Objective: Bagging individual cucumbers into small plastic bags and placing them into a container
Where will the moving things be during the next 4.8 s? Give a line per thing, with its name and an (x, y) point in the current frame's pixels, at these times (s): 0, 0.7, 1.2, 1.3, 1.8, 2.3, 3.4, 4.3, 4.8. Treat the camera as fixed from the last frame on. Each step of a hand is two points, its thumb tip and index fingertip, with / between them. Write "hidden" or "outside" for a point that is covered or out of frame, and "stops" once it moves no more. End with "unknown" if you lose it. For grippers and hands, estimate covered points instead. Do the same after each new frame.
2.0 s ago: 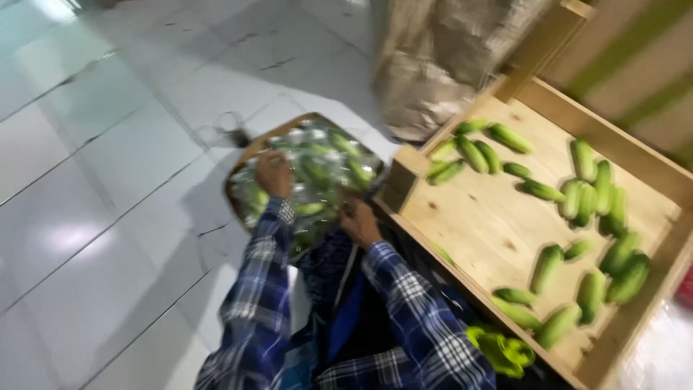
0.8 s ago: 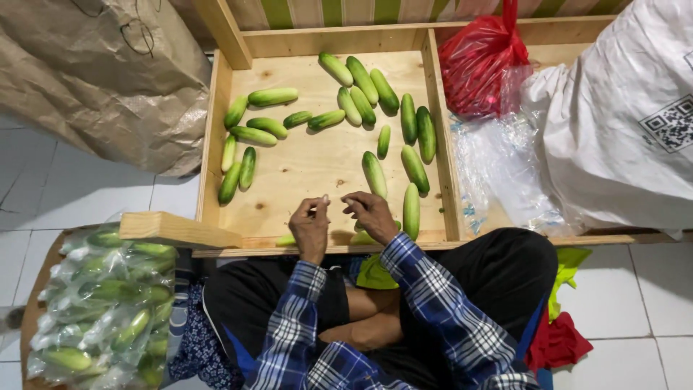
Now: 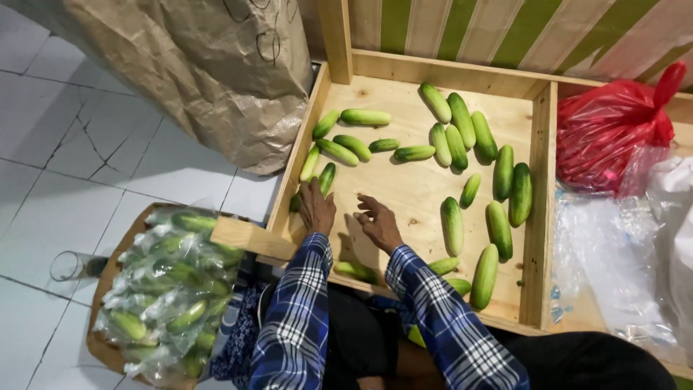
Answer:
green cucumber: (326, 179) (385, 234) (423, 244) (430, 247) (427, 254) (422, 251) (422, 270) (429, 297) (433, 294)
neon yellow-green wiping cloth: (417, 336) (417, 336) (417, 336) (417, 336) (417, 336) (417, 336) (495, 276) (468, 292) (483, 292)
left hand: (333, 196)/(316, 179) (382, 242)/(385, 223) (425, 253)/(419, 240) (431, 255)/(426, 242) (426, 255)/(426, 246) (428, 258)/(411, 235) (423, 269)/(429, 251) (438, 287)/(444, 265) (442, 285)/(449, 271)
right hand: (357, 215)/(359, 198) (392, 243)/(386, 218) (432, 263)/(434, 242) (430, 271)/(439, 249) (428, 279)/(439, 261) (442, 296)/(456, 285) (491, 281)/(516, 272) (472, 314)/(468, 297) (478, 298)/(483, 288)

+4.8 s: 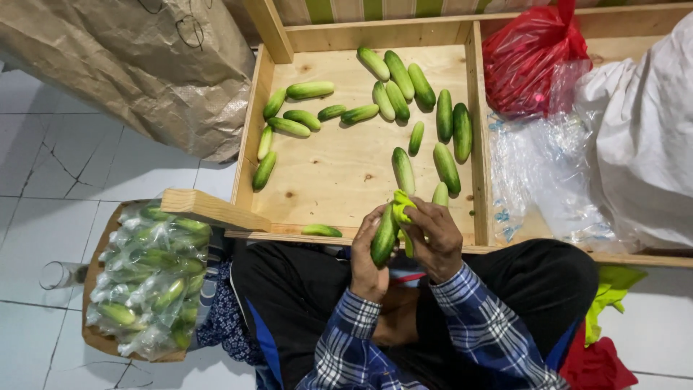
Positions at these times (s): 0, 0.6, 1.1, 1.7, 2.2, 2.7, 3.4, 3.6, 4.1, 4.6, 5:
green cucumber: (383, 236) (381, 224) (383, 224) (383, 240) (387, 221) (387, 223) (373, 228) (385, 223) (468, 179) (489, 178) (492, 179)
neon yellow-green wiping cloth: (404, 214) (368, 254) (374, 244) (397, 217) (378, 242) (374, 251) (397, 272) (404, 270) (398, 257) stops
left hand: (376, 219)/(384, 207) (370, 218)/(381, 204) (368, 220)/(380, 207) (372, 223)/(385, 213) (368, 221)/(382, 210) (370, 221)/(385, 219) (361, 219)/(372, 214) (374, 213)/(383, 209) (484, 188)/(466, 176) (497, 192)/(487, 171) (494, 193)/(491, 171)
right hand: (403, 220)/(402, 210) (378, 268)/(369, 261) (386, 256)/(374, 247) (401, 231)/(399, 219) (381, 260)/(373, 249) (381, 264)/(372, 253) (400, 269)/(400, 266) (415, 263)/(412, 260) (513, 199)/(516, 192) (496, 214)/(494, 196) (510, 200)/(511, 195)

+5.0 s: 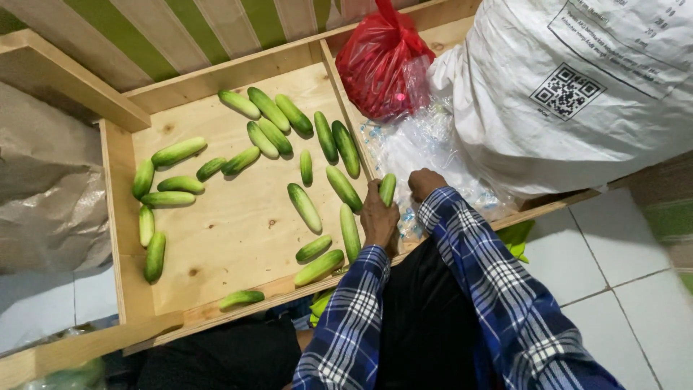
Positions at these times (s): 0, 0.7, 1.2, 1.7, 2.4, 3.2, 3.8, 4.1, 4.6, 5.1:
green cucumber: (387, 190) (386, 189) (377, 188) (335, 225) (304, 252) (336, 255) stops
small clear plastic bag: hidden (419, 175) (399, 178) (319, 209) (295, 242) (262, 247) (255, 245) (286, 244) (288, 265) (283, 262)
left hand: (393, 202)/(383, 182) (391, 201)/(383, 181) (384, 181)/(378, 186) (323, 214)/(326, 205) (275, 252)/(298, 250) (258, 264)/(254, 249) (288, 267)/(284, 252) (257, 262)/(268, 251) (290, 259)/(285, 263) (284, 258)/(283, 257)
right hand: (415, 196)/(414, 190) (424, 168)/(423, 165) (408, 165)/(406, 160) (335, 222)/(332, 218) (305, 271)/(318, 252) (316, 257)/(315, 242) (315, 259)/(316, 240) (313, 260)/(319, 244) (312, 261)/(321, 253) (310, 263)/(314, 246)

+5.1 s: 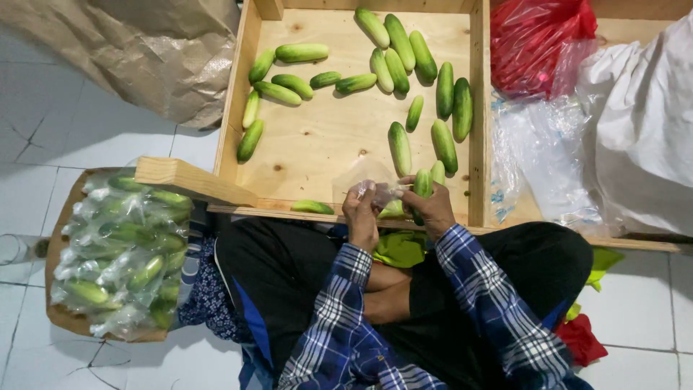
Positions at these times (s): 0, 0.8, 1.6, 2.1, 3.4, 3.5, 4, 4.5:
green cucumber: (422, 194) (425, 186) (415, 188) (407, 194) (405, 197) (401, 198) (389, 202) (383, 207)
small clear plastic bag: (370, 186) (388, 189) (386, 195) (381, 200) (399, 196) (401, 200) (389, 197) (380, 201)
left hand: (372, 183)/(368, 183) (385, 200)/(388, 190) (373, 201)/(378, 200) (367, 201)/(369, 193) (392, 183)/(397, 182) (393, 181)/(397, 182) (374, 182)/(379, 185) (349, 185)/(351, 180)
right hand: (397, 195)/(404, 182) (397, 195)/(407, 175) (406, 193)/(399, 172) (394, 196)/(388, 175) (413, 211)/(403, 182) (411, 208)/(406, 176) (405, 211)/(408, 205) (407, 198)/(409, 200)

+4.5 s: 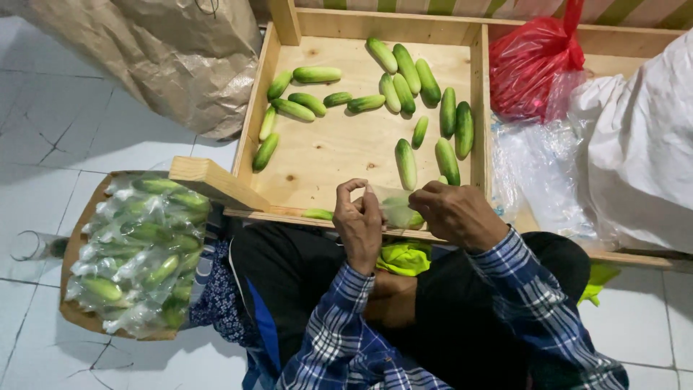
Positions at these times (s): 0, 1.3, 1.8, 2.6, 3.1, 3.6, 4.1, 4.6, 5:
green cucumber: (396, 211) (367, 200) (359, 210) (375, 200) (386, 195) (396, 197) (399, 204) (410, 193) (408, 195)
small clear plastic bag: (393, 206) (376, 191) (366, 216) (378, 196) (389, 193) (396, 193) (401, 199) (411, 189) (408, 191)
left hand: (365, 189)/(367, 185) (364, 181)/(364, 182) (356, 228)/(353, 224) (369, 189)/(366, 188) (390, 182)/(386, 180) (399, 180)/(397, 179) (411, 179)/(404, 176) (406, 177)/(411, 169) (409, 175)/(410, 170)
right hand: (419, 204)/(420, 207) (403, 171)/(396, 166) (393, 216)/(387, 211) (399, 187)/(401, 179) (403, 181)/(404, 175) (404, 187)/(404, 179) (409, 187)/(409, 178) (419, 174)/(423, 169) (415, 178)/(418, 173)

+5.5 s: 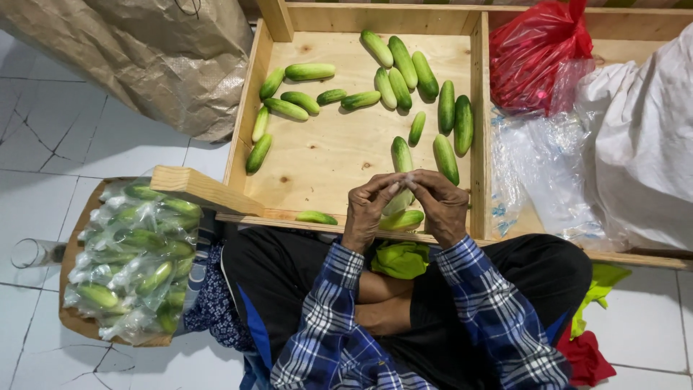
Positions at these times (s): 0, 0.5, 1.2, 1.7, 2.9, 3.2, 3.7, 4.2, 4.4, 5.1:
green cucumber: (396, 203) (393, 203) (388, 220) (370, 235) (367, 238) (368, 236) (383, 242) (362, 209) (354, 198) (359, 216)
small clear plastic bag: (398, 197) (396, 197) (392, 216) (373, 227) (368, 230) (371, 227) (384, 234) (372, 205) (355, 200) (361, 224)
left hand: (400, 183)/(403, 174) (404, 186)/(395, 174) (401, 206)/(406, 190) (386, 204)/(382, 210) (376, 206)/(379, 205) (376, 206)/(379, 203) (380, 210)/(383, 212) (375, 207)/(376, 194) (347, 202)/(360, 209) (361, 228)/(365, 228)
right hand: (408, 184)/(410, 179) (407, 190)/(409, 184) (405, 208)/(403, 199) (391, 217)/(385, 198) (389, 216)/(379, 204) (400, 199)/(400, 170) (391, 214)/(391, 198) (377, 206)/(376, 195) (372, 205)/(371, 196) (383, 251)/(383, 249)

